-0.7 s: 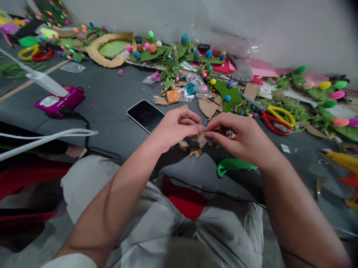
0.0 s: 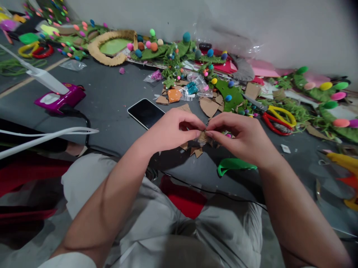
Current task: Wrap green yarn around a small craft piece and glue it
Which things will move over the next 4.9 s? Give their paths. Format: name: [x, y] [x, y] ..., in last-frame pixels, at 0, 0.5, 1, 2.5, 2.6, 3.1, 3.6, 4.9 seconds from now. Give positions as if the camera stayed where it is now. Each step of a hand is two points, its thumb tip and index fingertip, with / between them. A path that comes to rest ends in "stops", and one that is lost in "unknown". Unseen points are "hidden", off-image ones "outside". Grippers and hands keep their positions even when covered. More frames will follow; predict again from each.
small cardboard craft piece with yarn: [203, 138] [201, 128] [203, 141] [202, 129] [202, 128] [204, 124] [210, 144] [203, 126]
left hand: [201, 135]/[208, 132] [197, 124]/[202, 123] [201, 134]/[206, 136] [199, 125]/[203, 122] [200, 123]/[203, 122] [199, 122]/[203, 118] [206, 139]/[211, 140] [200, 123]/[201, 119]
right hand: [209, 134]/[207, 134] [210, 130]/[206, 132] [212, 135]/[208, 136] [211, 127]/[204, 126] [211, 128]/[203, 127] [215, 124]/[210, 124] [214, 132]/[209, 135] [220, 129]/[206, 126]

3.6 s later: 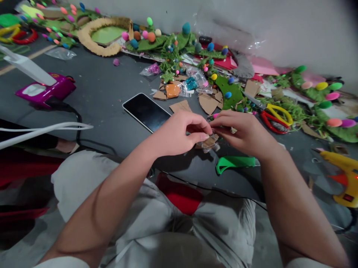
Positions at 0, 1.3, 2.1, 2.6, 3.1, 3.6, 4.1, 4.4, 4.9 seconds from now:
small cardboard craft piece with yarn: [209, 142] [203, 123] [209, 136] [206, 155] [203, 142] [199, 123] [205, 139] [205, 150] [205, 146]
left hand: [206, 137]/[211, 137] [199, 120]/[201, 115] [206, 132]/[209, 124] [205, 150]/[211, 149] [203, 137]/[207, 137] [199, 119]/[199, 115] [203, 134]/[206, 130] [206, 144]/[210, 144] [203, 139]/[200, 126]
right hand: [214, 129]/[208, 132] [220, 126]/[206, 124] [226, 137]/[214, 139] [212, 142]/[207, 144] [208, 139]/[205, 142] [221, 129]/[205, 122] [220, 136]/[207, 141] [212, 137]/[206, 139] [203, 135]/[211, 142]

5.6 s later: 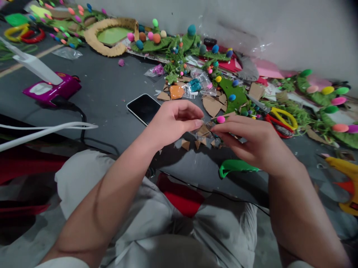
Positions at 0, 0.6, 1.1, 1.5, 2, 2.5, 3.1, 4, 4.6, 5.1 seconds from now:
small cardboard craft piece with yarn: [204, 130] [205, 153] [204, 135] [204, 127] [207, 154] [205, 149] [210, 139] [209, 129] [213, 133] [214, 128]
left hand: [205, 126]/[203, 118] [206, 147]/[207, 134] [202, 128]/[196, 117] [200, 121]/[191, 111] [208, 149]/[206, 135] [203, 142]/[205, 134] [212, 136]/[206, 126] [208, 122]/[198, 116] [212, 126]/[200, 116] [217, 124]/[215, 123]
right hand: [221, 136]/[211, 135] [211, 139]/[211, 142] [212, 136]/[209, 137] [222, 132]/[213, 128] [216, 147]/[213, 149] [210, 139]/[214, 142] [206, 129]/[217, 139] [220, 128]/[216, 130] [224, 133]/[223, 133] [219, 134]/[218, 135]

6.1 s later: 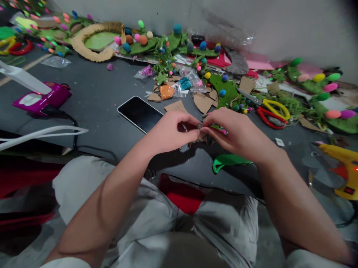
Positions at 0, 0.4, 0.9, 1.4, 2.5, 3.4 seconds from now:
small cardboard craft piece with yarn: [201, 134] [199, 134] [200, 133] [205, 126] [206, 124] [210, 127]
left hand: [203, 135]/[202, 130] [203, 129]/[202, 132] [202, 128]/[201, 129] [203, 123]/[201, 123] [204, 126]/[206, 126] [206, 126]/[204, 124]
right hand: [204, 130]/[204, 131] [207, 131]/[207, 130] [208, 132]/[206, 131] [223, 109]/[239, 125] [211, 124]/[210, 124] unknown

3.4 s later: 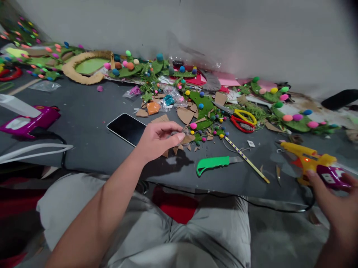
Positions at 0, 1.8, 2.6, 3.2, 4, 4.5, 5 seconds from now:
small cardboard craft piece with yarn: [188, 137] [178, 136] [178, 135] [179, 133] [183, 135] stops
yellow hot glue gun: [307, 156] [213, 140] [212, 140] [262, 133] [276, 147] stops
small white square tag: [251, 144] [251, 144] [251, 144] [251, 144] [251, 144] [250, 143] [217, 129]
left hand: [184, 136]/[183, 134] [177, 135]/[179, 132] [178, 135]/[179, 131] [177, 131]/[177, 129] [180, 133]/[180, 131] stops

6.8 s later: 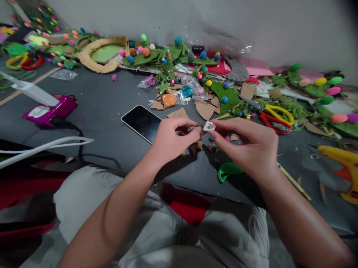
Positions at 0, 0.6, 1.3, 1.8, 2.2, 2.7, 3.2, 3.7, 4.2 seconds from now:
small white square tag: [209, 127] [210, 127] [210, 127] [210, 128] [210, 127] [211, 127] [210, 128] [211, 127] [219, 123]
right hand: [213, 134]/[209, 126] [214, 134]/[210, 126] [214, 134]/[210, 127] [213, 134]/[209, 128] [213, 134]/[210, 128] [213, 134]/[210, 127] [214, 134]/[210, 128] [214, 135]/[212, 127] [219, 129]/[220, 120]

